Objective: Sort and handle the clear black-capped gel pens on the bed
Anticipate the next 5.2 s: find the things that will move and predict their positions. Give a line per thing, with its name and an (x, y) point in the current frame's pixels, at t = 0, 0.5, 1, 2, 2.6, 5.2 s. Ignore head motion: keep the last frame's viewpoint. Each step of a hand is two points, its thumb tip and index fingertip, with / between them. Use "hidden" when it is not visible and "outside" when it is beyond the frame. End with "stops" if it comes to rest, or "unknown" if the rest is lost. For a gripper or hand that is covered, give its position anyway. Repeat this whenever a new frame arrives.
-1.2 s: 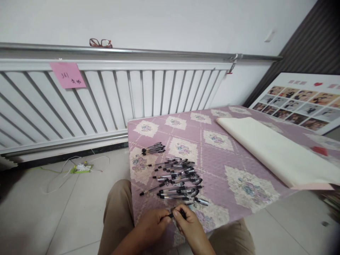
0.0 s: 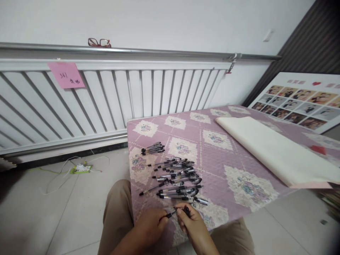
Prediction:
clear gel pen with black grip: (169, 215) (169, 216) (167, 215) (156, 212) (158, 211) (155, 208)
left hand: (166, 219)/(169, 224) (171, 218)/(174, 221) (166, 221)/(168, 224) (164, 211)/(166, 212) (158, 211)/(161, 208) (170, 204)/(175, 202)
right hand: (177, 207)/(175, 208) (173, 213)/(172, 213) (177, 210)/(178, 211) (183, 208)/(179, 205) (180, 206)/(178, 207) (187, 210)/(183, 209)

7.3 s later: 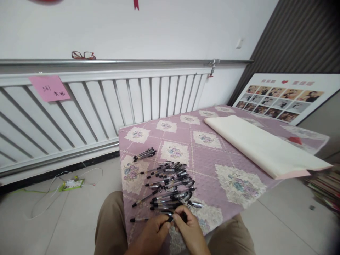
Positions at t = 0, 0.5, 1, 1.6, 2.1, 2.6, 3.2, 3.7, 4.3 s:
clear gel pen with black grip: (170, 219) (170, 219) (170, 219) (169, 220) (170, 220) (170, 219) (165, 224) (160, 226) (157, 231)
black and clear pen cap: (183, 217) (183, 216) (183, 216) (181, 216) (183, 216) (183, 215) (183, 217) (180, 221) (173, 231)
left hand: (169, 224)/(170, 231) (169, 223)/(171, 231) (169, 223)/(172, 231) (169, 223)/(172, 231) (169, 224)/(173, 231) (169, 223)/(173, 231) (164, 229)/(168, 230) (163, 224)/(167, 229) (158, 229)/(161, 229)
right hand: (172, 212)/(175, 216) (173, 212)/(172, 209) (173, 212)/(172, 208) (171, 212)/(173, 214) (172, 211)/(172, 212) (173, 210)/(173, 213) (173, 214)/(173, 214) (170, 220)/(170, 220) (172, 230)/(166, 231)

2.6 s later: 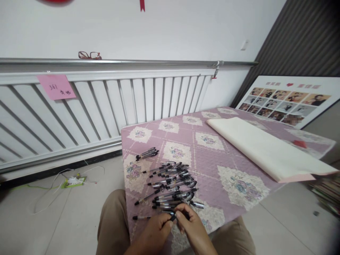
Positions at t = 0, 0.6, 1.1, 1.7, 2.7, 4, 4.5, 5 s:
clear gel pen with black grip: (172, 218) (167, 223) (163, 224) (159, 229) (153, 227) (157, 218) hidden hidden
black and clear pen cap: (185, 215) (186, 217) (183, 221) (175, 230) (187, 219) (184, 220) (188, 217) hidden
left hand: (171, 222)/(176, 230) (166, 228)/(171, 229) (165, 223)/(169, 228) (160, 227)/(163, 228) (165, 227)/(166, 226) (160, 219)/(162, 219) (158, 215)/(161, 212) (161, 222)/(160, 193)
right hand: (175, 209)/(176, 212) (175, 214)/(175, 213) (173, 219)/(172, 219) (174, 229)/(168, 230) (181, 216)/(178, 216) (182, 218)/(176, 214) (181, 212)/(182, 210) (183, 217)/(188, 190)

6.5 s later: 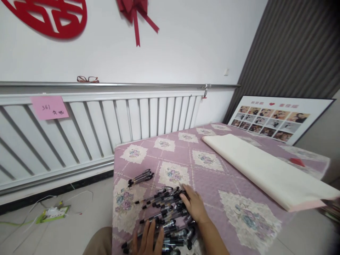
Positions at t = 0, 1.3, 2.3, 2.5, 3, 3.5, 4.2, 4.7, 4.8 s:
clear gel pen with black grip: hidden hidden (139, 182) (152, 214) outside outside outside outside outside
black and clear pen cap: hidden hidden hidden hidden (170, 249) outside outside outside outside
pile of black-capped gel pens: (167, 217) (162, 217) (160, 222) stops
right hand: (182, 193)/(182, 185) (195, 204)/(189, 201) (187, 204)/(183, 204) (187, 205)/(184, 204) (195, 233)/(193, 229) outside outside outside outside

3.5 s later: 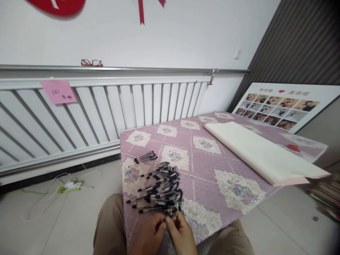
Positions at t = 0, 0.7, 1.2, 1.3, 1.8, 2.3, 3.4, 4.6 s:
black and clear pen cap: (172, 212) (190, 213) (181, 220) (180, 221) (179, 221) (177, 222) (176, 221) (173, 221)
left hand: (163, 223)/(169, 222) (168, 225)/(171, 233) (166, 228)/(170, 226) (165, 229)/(169, 225) (164, 227)/(167, 234) (163, 227)/(165, 229) (157, 224)/(160, 224) (155, 222)/(159, 221)
right hand: (168, 216)/(167, 214) (187, 210)/(186, 210) (171, 215)/(172, 222) (170, 216)/(172, 223) (171, 217)/(171, 222) (168, 217)/(170, 226) (167, 216)/(170, 224) (164, 218)/(165, 225)

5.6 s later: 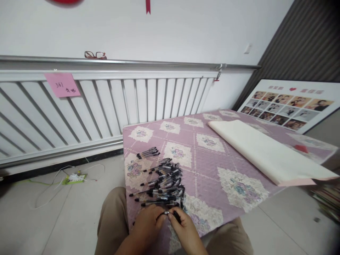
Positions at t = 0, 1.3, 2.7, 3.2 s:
clear gel pen with black grip: (160, 214) (153, 214) (158, 215) (158, 214)
left hand: (163, 215)/(164, 218) (161, 213)/(163, 214) (155, 214)/(158, 214) (153, 215)/(157, 213)
right hand: (169, 213)/(166, 215) (180, 206)/(174, 206) (168, 212)/(166, 208) (170, 214)/(167, 208)

